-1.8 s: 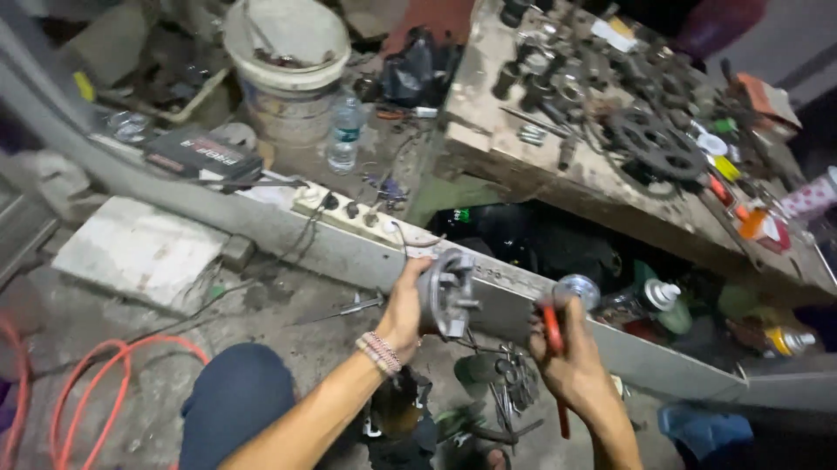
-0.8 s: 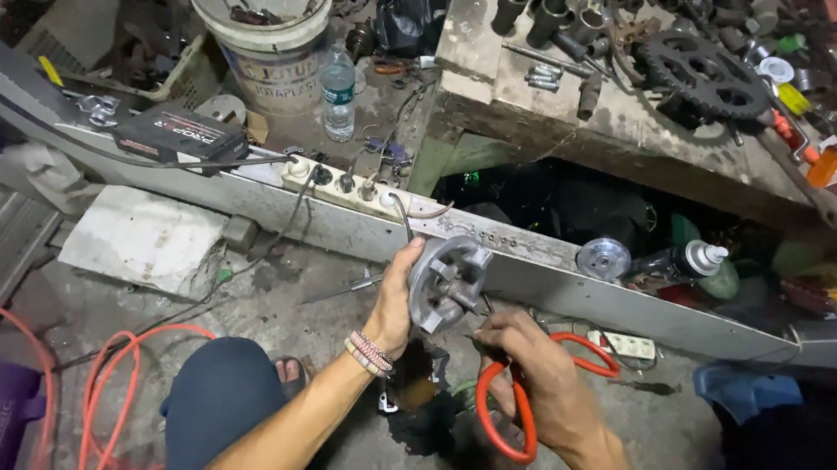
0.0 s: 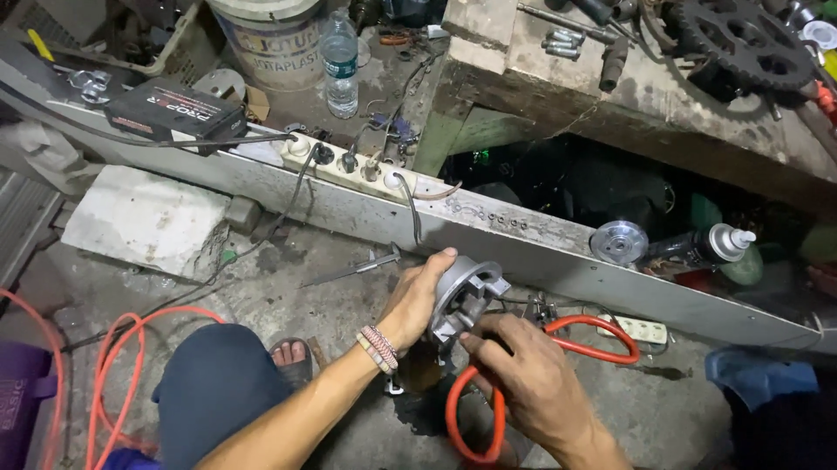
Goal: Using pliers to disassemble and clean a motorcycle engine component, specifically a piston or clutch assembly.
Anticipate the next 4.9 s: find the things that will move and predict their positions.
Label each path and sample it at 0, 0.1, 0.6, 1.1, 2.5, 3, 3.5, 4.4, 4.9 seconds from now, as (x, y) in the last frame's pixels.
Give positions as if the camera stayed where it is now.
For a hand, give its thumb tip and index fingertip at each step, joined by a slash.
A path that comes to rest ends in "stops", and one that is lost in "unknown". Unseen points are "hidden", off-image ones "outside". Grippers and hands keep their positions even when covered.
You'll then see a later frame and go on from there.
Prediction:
left hand: (449, 249)/(445, 293) (450, 251)/(433, 293) (448, 251)/(423, 291) (448, 248)/(421, 287) (456, 256)/(426, 294) (456, 255)/(424, 292) stops
right hand: (470, 364)/(468, 340) (466, 366)/(463, 344) (473, 351)/(469, 335) (467, 345)/(469, 333) (471, 353)/(470, 339) (472, 352)/(472, 338) (470, 358)/(466, 338) (466, 356)/(468, 331) (465, 351)/(467, 333)

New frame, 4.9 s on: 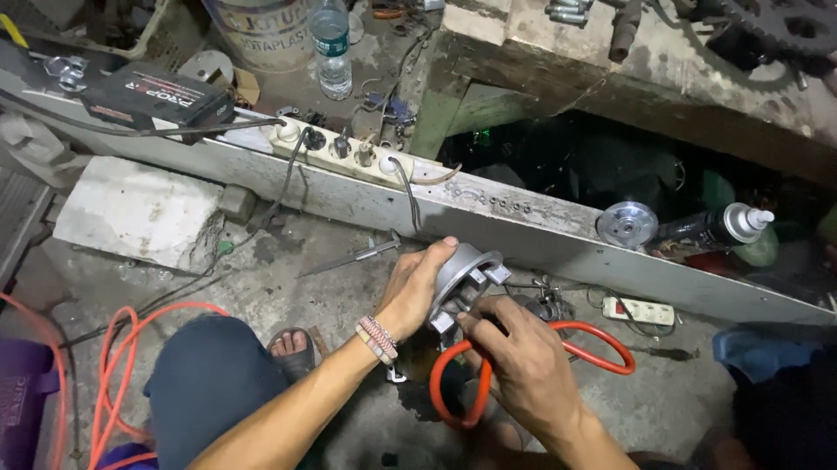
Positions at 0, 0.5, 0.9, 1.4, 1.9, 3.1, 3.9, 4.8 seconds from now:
round gray metal pulley housing: (464, 285) (465, 286) (466, 289) (467, 292) (467, 291) (433, 256) (437, 261) (437, 261)
large scissors with red-orange handles: (500, 346) (500, 348) (500, 348) (501, 349) (510, 353) (500, 327) (522, 305) (515, 310)
left hand: (449, 240)/(418, 278) (452, 242)/(423, 282) (453, 245)/(424, 283) (458, 247)/(451, 283) (453, 246)/(460, 283) (392, 235)/(408, 231) (405, 239)/(424, 238) (405, 236)/(417, 238)
right hand: (465, 345)/(466, 325) (465, 347)/(464, 324) (466, 344)/(464, 331) (467, 346)/(465, 334) (476, 349)/(471, 324) (489, 315)/(480, 296) (484, 312)/(490, 305) (481, 320)/(482, 306)

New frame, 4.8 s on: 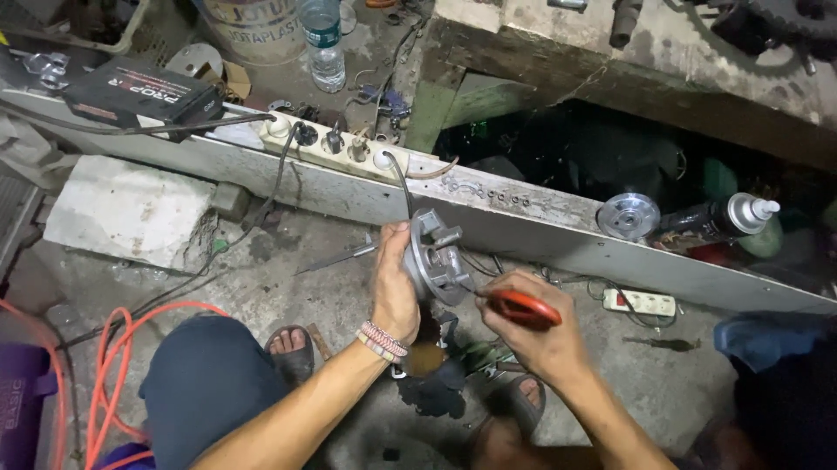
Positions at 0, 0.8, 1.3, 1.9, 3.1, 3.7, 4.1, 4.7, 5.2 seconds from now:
large scissors with red-orange handles: (514, 307) (497, 311) (495, 312) (499, 307) (504, 299) (508, 302) (521, 316) (501, 329) (494, 311)
left hand: (401, 232)/(413, 234) (401, 232)/(410, 239) (405, 234)/(412, 235) (408, 232)/(418, 240) (414, 235)/(425, 232) (401, 231)/(412, 232) (390, 231)/(419, 211) (394, 233)/(417, 215) (384, 229)/(399, 223)
right hand: (480, 317)/(480, 303) (472, 313)/(478, 301) (475, 311)/(478, 309) (475, 305)/(480, 300) (469, 309)/(484, 298) (473, 315)/(484, 309) (489, 321)/(491, 299) (475, 316)/(474, 304) (470, 294)/(469, 283)

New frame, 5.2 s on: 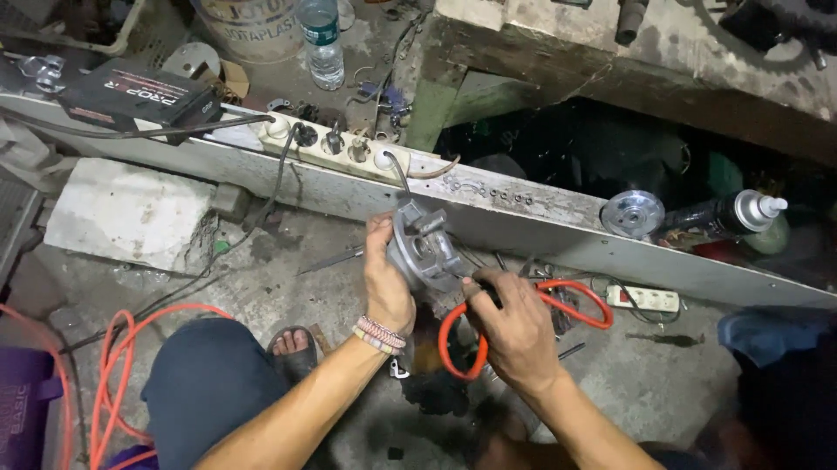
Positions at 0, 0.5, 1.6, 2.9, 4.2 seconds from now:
round gray metal pulley housing: (426, 248) (430, 249) (435, 252) (438, 249) (460, 271)
left hand: (384, 231)/(400, 224) (389, 232)/(413, 227) (399, 227)/(415, 229) (405, 223)/(421, 228) (444, 240)/(458, 236)
right hand: (473, 297)/(471, 286) (474, 314)/(474, 293) (470, 316)/(472, 294) (482, 302)/(482, 285) (476, 318)/(488, 314)

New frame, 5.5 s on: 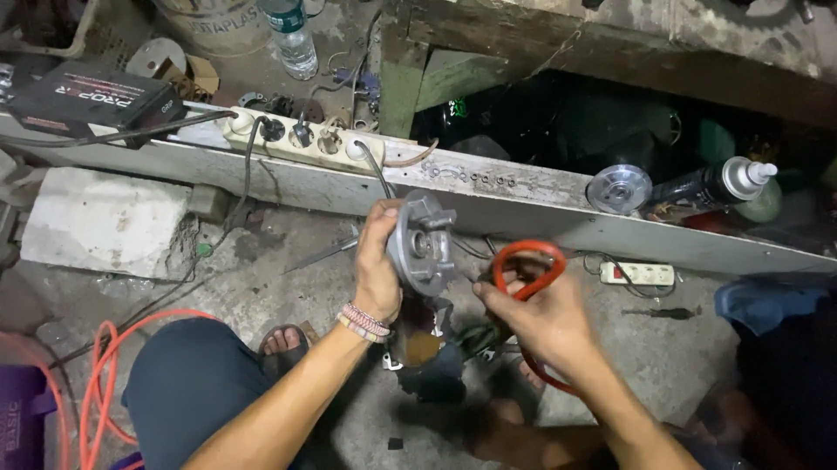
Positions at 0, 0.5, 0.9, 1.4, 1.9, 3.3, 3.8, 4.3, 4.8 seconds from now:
large scissors with red-orange handles: (523, 295) (479, 300) (488, 289) (483, 307) (481, 314) (476, 313) (482, 303) (524, 268) (564, 265)
left hand: (392, 217)/(414, 218) (387, 215)/(404, 225) (381, 221)/(400, 230) (380, 222)/(405, 215) (374, 217)/(397, 207) (371, 222)/(392, 227) (371, 218)/(391, 226) (386, 210)/(413, 198) (372, 206)/(427, 181)
right hand: (484, 284)/(498, 275) (453, 309)/(455, 293) (447, 295)/(460, 294) (461, 311)/(456, 280) (453, 305)/(453, 275) (452, 297)/(453, 278) (469, 285)/(467, 271) (479, 271)/(487, 263) (537, 277)/(533, 274)

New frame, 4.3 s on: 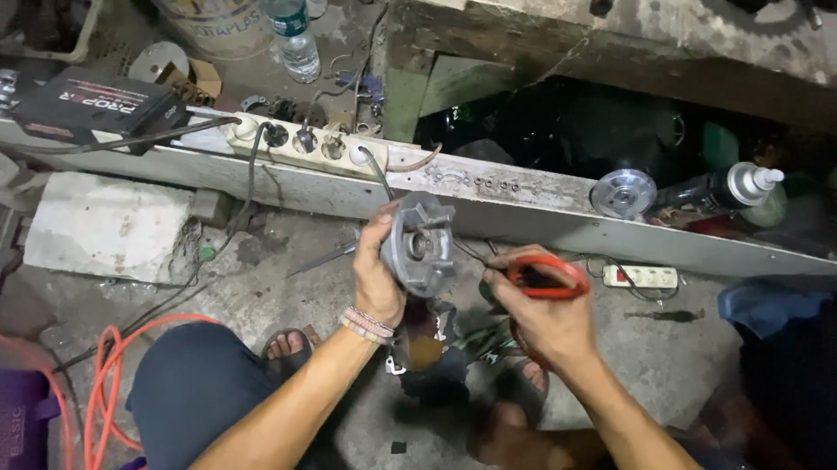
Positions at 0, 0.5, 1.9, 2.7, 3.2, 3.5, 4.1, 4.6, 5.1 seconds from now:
round gray metal pulley housing: (420, 244) (419, 257) (428, 240) (440, 265) (441, 269) (444, 271) stops
large scissors with red-orange handles: (530, 277) (569, 274) (551, 252) (501, 258) (491, 264) (491, 267) (495, 266) stops
left hand: (391, 219)/(418, 206) (376, 214)/(431, 189) (374, 222)/(392, 225) (417, 231)/(435, 221) (418, 236)/(441, 237) (423, 235)/(446, 238) (421, 236)/(446, 244) (422, 239)/(448, 247) (420, 242)/(437, 254)
right hand: (484, 279)/(492, 271) (542, 286)/(538, 282) (534, 283)/(526, 244) (503, 300)/(501, 267) (501, 298)/(495, 261) (509, 300)/(501, 260) (509, 299)/(501, 263) stops

